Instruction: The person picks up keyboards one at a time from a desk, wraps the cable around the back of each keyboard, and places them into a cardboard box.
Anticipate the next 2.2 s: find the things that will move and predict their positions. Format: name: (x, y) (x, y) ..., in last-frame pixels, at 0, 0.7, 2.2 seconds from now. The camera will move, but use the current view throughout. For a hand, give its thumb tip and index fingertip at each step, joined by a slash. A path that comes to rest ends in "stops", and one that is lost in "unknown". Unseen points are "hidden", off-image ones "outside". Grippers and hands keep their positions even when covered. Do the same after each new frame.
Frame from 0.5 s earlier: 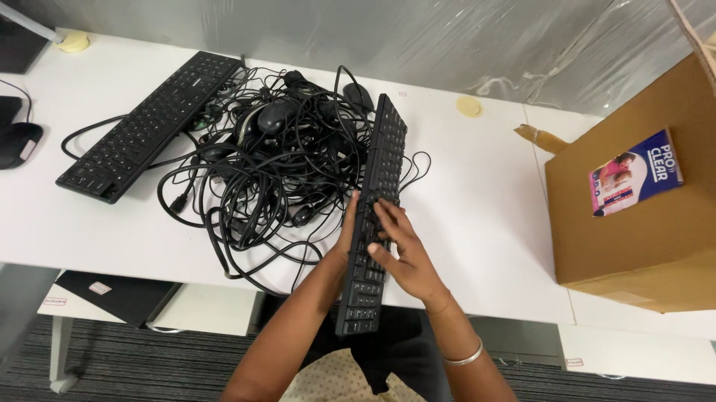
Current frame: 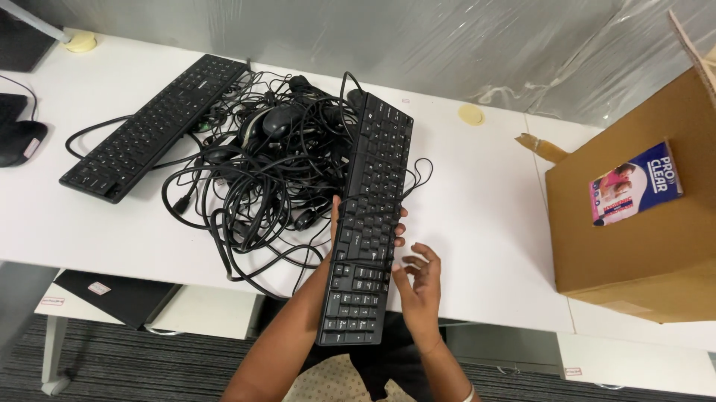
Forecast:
black keyboard with wrapped cable: (369, 217) (373, 222) (469, 282)
left hand: (332, 194)/(395, 193) (335, 196)/(399, 197) (433, 272)/(443, 248)
right hand: (395, 267)/(414, 245) (377, 338)/(374, 306) (512, 347)/(533, 331)

